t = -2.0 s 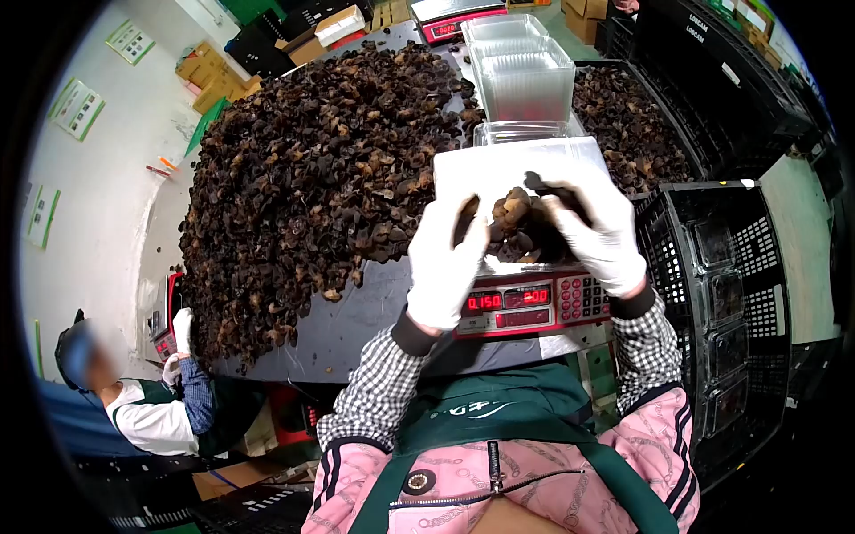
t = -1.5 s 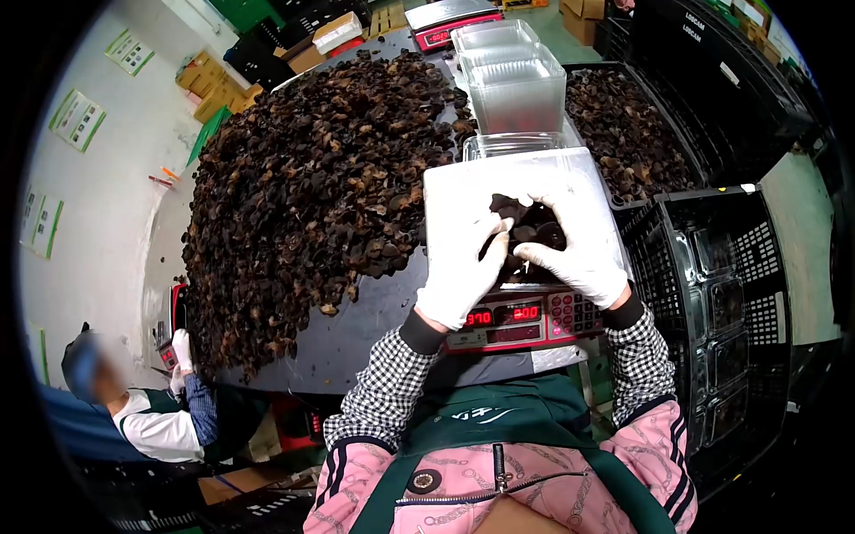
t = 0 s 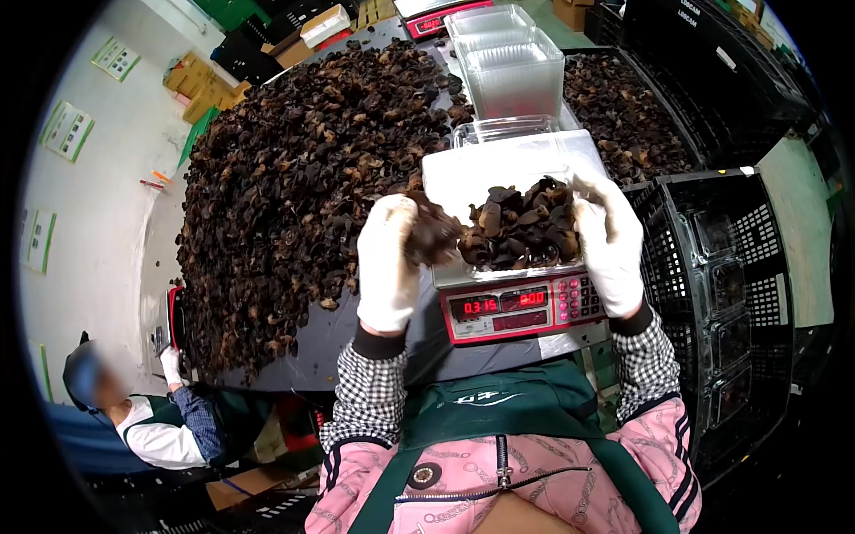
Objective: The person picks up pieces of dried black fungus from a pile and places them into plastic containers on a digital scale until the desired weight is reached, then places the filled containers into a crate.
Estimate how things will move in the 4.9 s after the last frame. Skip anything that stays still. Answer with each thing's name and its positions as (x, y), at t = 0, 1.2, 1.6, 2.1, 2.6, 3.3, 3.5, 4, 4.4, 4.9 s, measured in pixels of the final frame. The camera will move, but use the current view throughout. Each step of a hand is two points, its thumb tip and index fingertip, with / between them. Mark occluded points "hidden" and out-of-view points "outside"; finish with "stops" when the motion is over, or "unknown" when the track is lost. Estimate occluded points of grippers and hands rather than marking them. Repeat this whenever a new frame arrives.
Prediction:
handful of black fungus: hidden (611, 264) (614, 264) (620, 273) (630, 297) (617, 299) (612, 317) (582, 351) (555, 380) (593, 360)
left hand: (403, 204)/(423, 199) (473, 257)/(477, 228) (487, 245)/(499, 230) (390, 243)/(396, 217) (373, 266)/(375, 258) (453, 208)/(459, 191) (538, 172)/(564, 165) (525, 283)/(551, 263) (514, 359)/(531, 330) (460, 132)/(444, 121)
right hand: (580, 202)/(576, 173) (588, 261)/(587, 238) (591, 259)/(591, 236) (603, 259)/(600, 241) (639, 270)/(631, 251) (630, 262)/(614, 249) (623, 270)/(605, 264) (578, 321)/(561, 293) (551, 363)/(535, 349) (601, 332)/(582, 332)

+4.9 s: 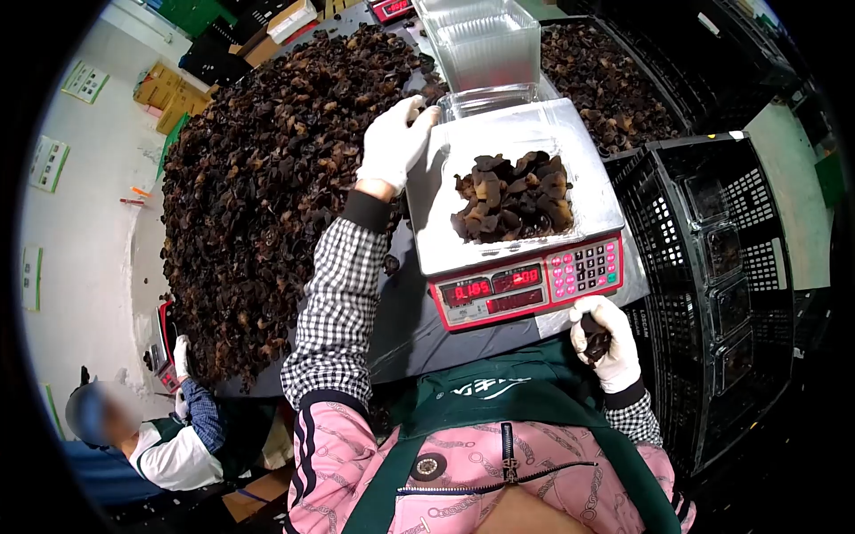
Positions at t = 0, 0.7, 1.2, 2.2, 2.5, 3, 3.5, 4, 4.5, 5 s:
clear plastic clamshell container: (509, 182) (512, 196) (510, 202) (748, 223) (718, 200) (708, 184) hidden hidden hidden hidden
clear plastic clamshell container: hidden hidden hidden hidden hidden hidden hidden (465, 23) (499, 156) (488, 177)
handful of black fungus: (594, 338) (604, 287) (670, 286) (750, 283) (729, 240) hidden hidden hidden hidden (496, 198)
left hand: (435, 110)/(417, 100) (452, 221)/(453, 194) (449, 239)/(444, 202) (635, 259)/(619, 210) (441, 248)/(438, 221) (374, 259)/(383, 245) (340, 284)/(342, 276) (349, 197)/(352, 181) (382, 175)/(383, 146) (334, 290)/(327, 270)
right hand: (600, 308)/(580, 309) (601, 235)/(594, 227) (579, 231)/(570, 234) (763, 242)/(758, 256) (732, 209)/(732, 222) (731, 126)/(730, 127) (491, 39)/(475, 28) (481, 15)/(487, 6) (522, 220)/(512, 194) (467, 209)/(478, 167)

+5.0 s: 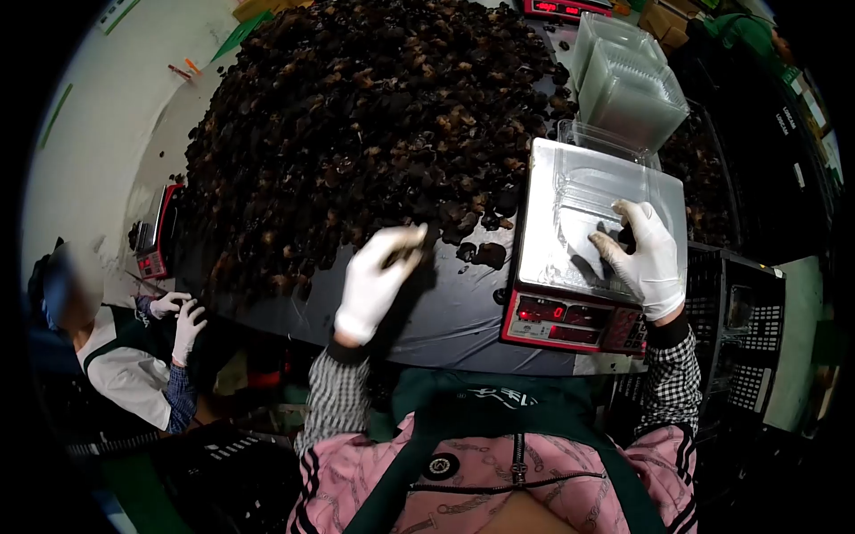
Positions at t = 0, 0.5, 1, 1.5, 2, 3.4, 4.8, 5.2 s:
handful of black fungus: hidden hidden hidden hidden (491, 377) (478, 360) (491, 370) (658, 264)
left hand: (417, 256)/(420, 232) (350, 337)/(346, 319) (465, 293)/(477, 272) (417, 271)/(415, 252) (427, 273)/(436, 249) (470, 330)/(477, 304) (414, 303)/(421, 297) (369, 255)/(364, 236)
right hand: (595, 241)/(618, 209) (619, 263)/(631, 234) (509, 344)/(490, 344) (487, 348)/(473, 350) (488, 353)/(473, 353) (486, 327)/(459, 340) (484, 345)/(471, 349) (646, 243)/(656, 220)

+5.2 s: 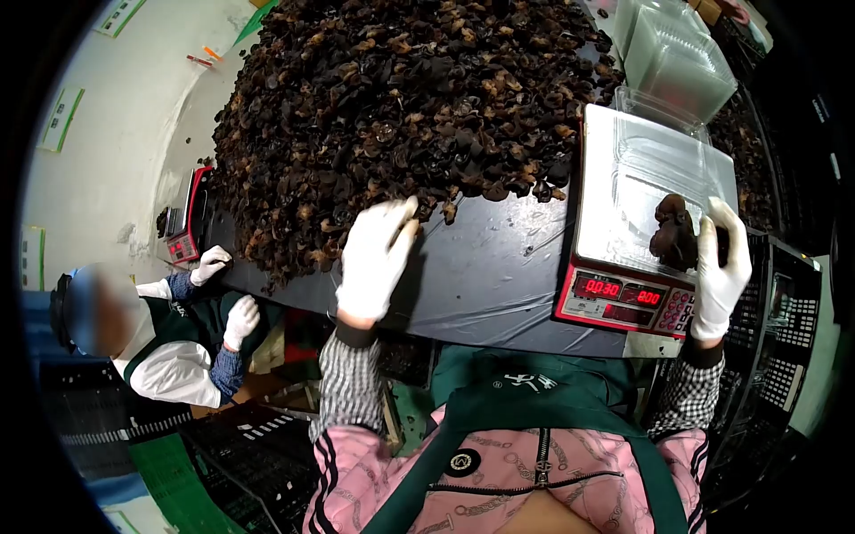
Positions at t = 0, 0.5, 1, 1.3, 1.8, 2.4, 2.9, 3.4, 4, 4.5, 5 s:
handful of black fungus: hidden hidden hidden hidden (524, 324) (516, 337) (519, 336) (523, 344) (524, 348) (531, 356) (527, 355)
left hand: (417, 227)/(411, 206) (502, 221)/(502, 197) (405, 223)/(404, 197) (486, 224)/(492, 209) (457, 242)/(457, 215) (448, 268)/(446, 254) (498, 313)/(506, 296) (509, 322)/(517, 304) (501, 295)/(515, 264) (462, 243)/(464, 229) (483, 270)/(483, 256)
right hand: (706, 221)/(716, 198) (652, 293)/(656, 274) (545, 333)/(541, 323) (534, 320)/(520, 304) (515, 308)/(501, 312) (521, 319)/(501, 329) (529, 314)/(505, 305) (529, 332)/(514, 290) (516, 335)/(505, 325) (525, 334)/(523, 334) (518, 343)/(504, 319)

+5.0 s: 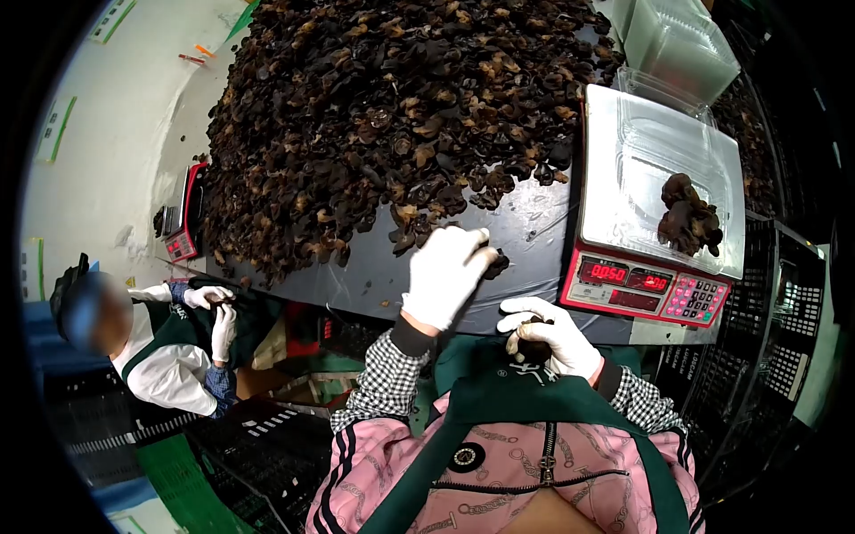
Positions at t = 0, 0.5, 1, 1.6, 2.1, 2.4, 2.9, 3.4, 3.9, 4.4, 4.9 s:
handful of black fungus: (532, 343) (524, 338) (621, 309) (671, 197) hidden hidden hidden hidden hidden hidden hidden
handful of black fungus: hidden hidden hidden hidden hidden hidden hidden hidden (516, 338) (492, 331) (511, 340)
left hand: (485, 256)/(485, 242) (480, 290)/(483, 278) (494, 249)/(502, 229) (517, 204)/(514, 171) (477, 281)/(478, 249) (421, 244)/(410, 219) (499, 287)/(500, 265) (456, 267)/(450, 255) (394, 237)/(390, 214) (444, 281)/(433, 254) (400, 251)/(399, 234)
right hand: (523, 331)/(508, 307) (511, 333)/(506, 314) (598, 306)/(604, 277) (668, 199)/(678, 161) (531, 294)/(528, 273) (519, 308)/(515, 292) (519, 298)/(503, 293) (517, 296)/(493, 298) (505, 320)/(490, 309) (499, 321)/(481, 307) (510, 329)/(484, 315)

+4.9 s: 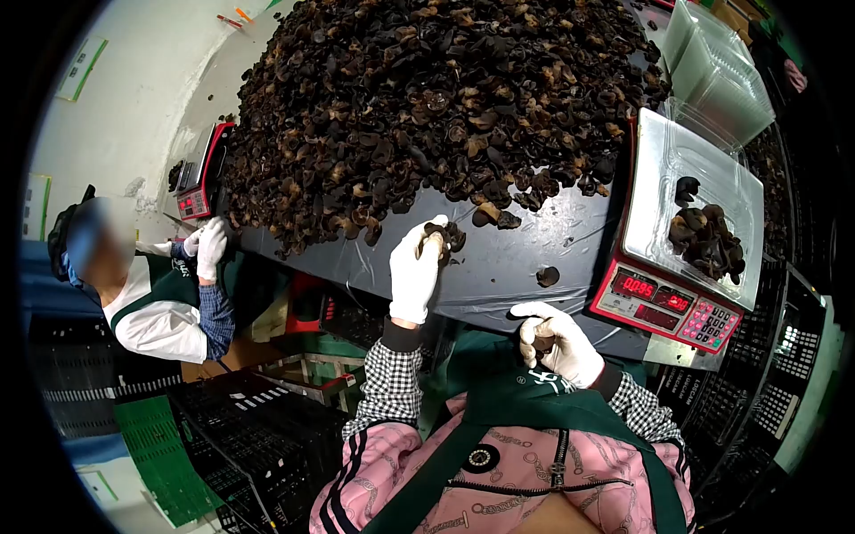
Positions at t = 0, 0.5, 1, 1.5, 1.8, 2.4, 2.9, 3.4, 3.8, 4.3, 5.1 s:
handful of black fungus: (541, 340) (538, 341) (589, 332) (711, 234) hidden hidden hidden hidden hidden hidden hidden
left hand: (439, 237)/(440, 220) (501, 292)/(520, 278) (495, 237)/(506, 222) (528, 279)/(531, 239) (555, 284)/(562, 247) (563, 257)/(567, 235) (434, 262)/(434, 247) (400, 211)/(358, 188) (485, 208)/(478, 184) (527, 282)/(541, 264) (415, 204)/(413, 180)
right hand: (541, 330)/(517, 312) (540, 337)/(518, 292) (583, 323)/(575, 299) (699, 247)/(720, 203) (676, 294)/(702, 254) (600, 321)/(603, 297) (592, 323)/(587, 303) (575, 321)/(569, 306) (565, 315)/(558, 304) (572, 313)/(568, 304) (539, 303)/(517, 302)

